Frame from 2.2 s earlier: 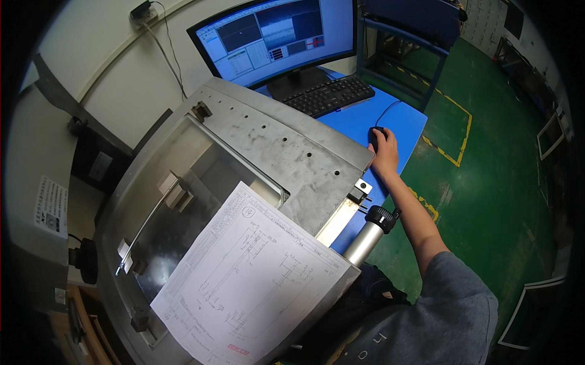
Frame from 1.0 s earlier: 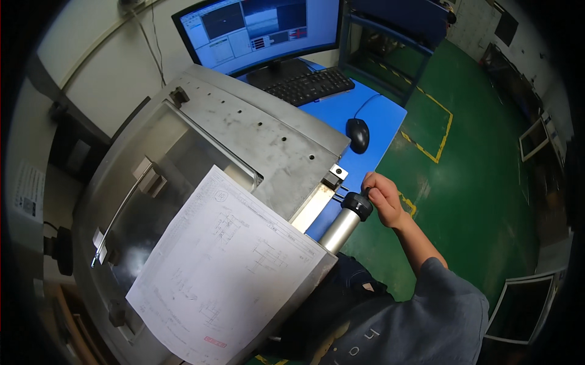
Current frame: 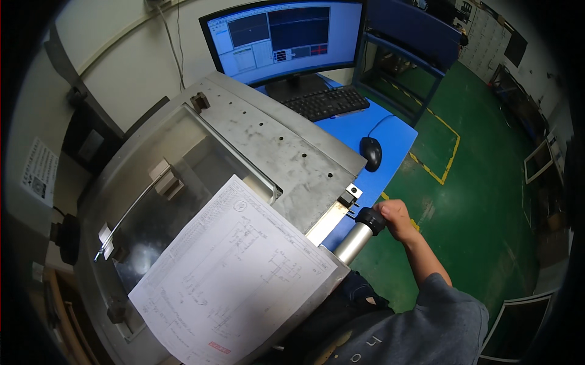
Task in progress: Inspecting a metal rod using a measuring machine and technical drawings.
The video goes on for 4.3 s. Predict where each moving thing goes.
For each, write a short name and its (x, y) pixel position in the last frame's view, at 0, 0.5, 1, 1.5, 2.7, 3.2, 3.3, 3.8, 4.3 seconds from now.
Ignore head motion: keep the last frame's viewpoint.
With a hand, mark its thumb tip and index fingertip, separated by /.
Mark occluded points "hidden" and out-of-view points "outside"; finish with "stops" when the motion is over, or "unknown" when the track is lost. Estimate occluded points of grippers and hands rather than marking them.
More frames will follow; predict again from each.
right hand: (380, 204)/(382, 221) (381, 204)/(378, 220) (378, 205)/(375, 220) (378, 211)/(365, 209) (382, 222)/(364, 206) stops

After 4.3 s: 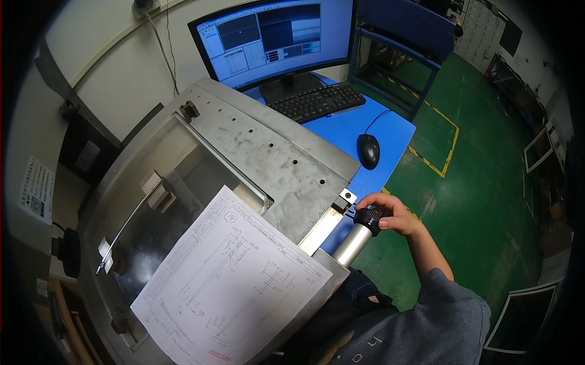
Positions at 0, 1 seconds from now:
right hand: (380, 224)/(361, 205) (381, 180)/(373, 186)

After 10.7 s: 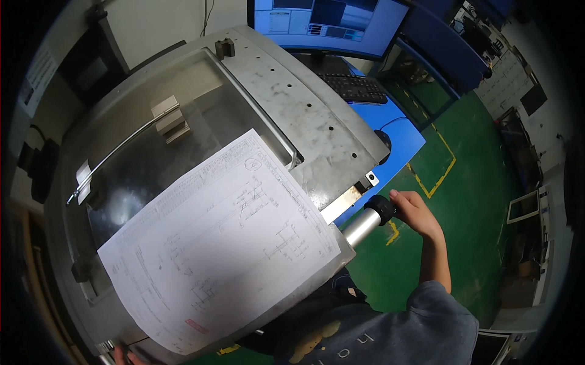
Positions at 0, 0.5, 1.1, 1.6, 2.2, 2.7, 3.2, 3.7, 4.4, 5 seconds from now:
black adjustment knob with crank: (380, 209) (377, 209) (375, 212) (382, 215) (382, 210) (371, 212) (372, 216) stops
right hand: (392, 193)/(395, 213) (383, 184)/(386, 201) (384, 197)/(385, 212) (391, 196)/(390, 209) (399, 188)/(392, 199) (378, 185)/(378, 202) (367, 195)/(367, 207) (379, 214)/(375, 213) (384, 212)/(379, 210) (378, 218)/(375, 217)

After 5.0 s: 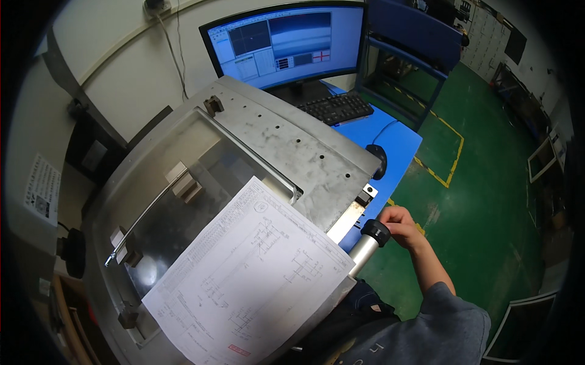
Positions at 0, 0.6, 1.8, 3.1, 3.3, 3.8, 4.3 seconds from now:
right hand: (386, 227)/(384, 226) (374, 216)/(372, 215) (393, 237)/(377, 223) (384, 240)/(363, 227) stops

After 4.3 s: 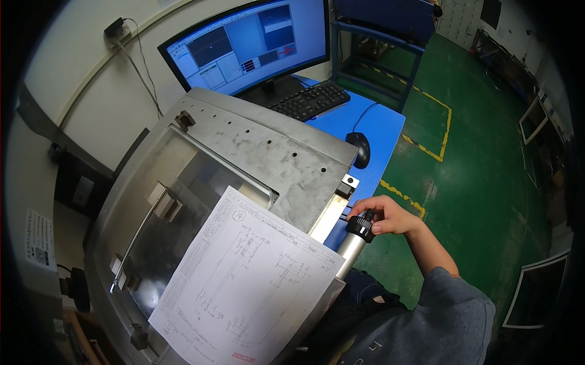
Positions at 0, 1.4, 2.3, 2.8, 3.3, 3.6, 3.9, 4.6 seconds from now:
black computer mouse: (359, 149) hidden (369, 131) (364, 136) hidden hidden hidden hidden
right hand: (374, 230)/(353, 219) (397, 180)/(391, 177) (357, 146)/(361, 128) (352, 151)/(356, 135) unknown

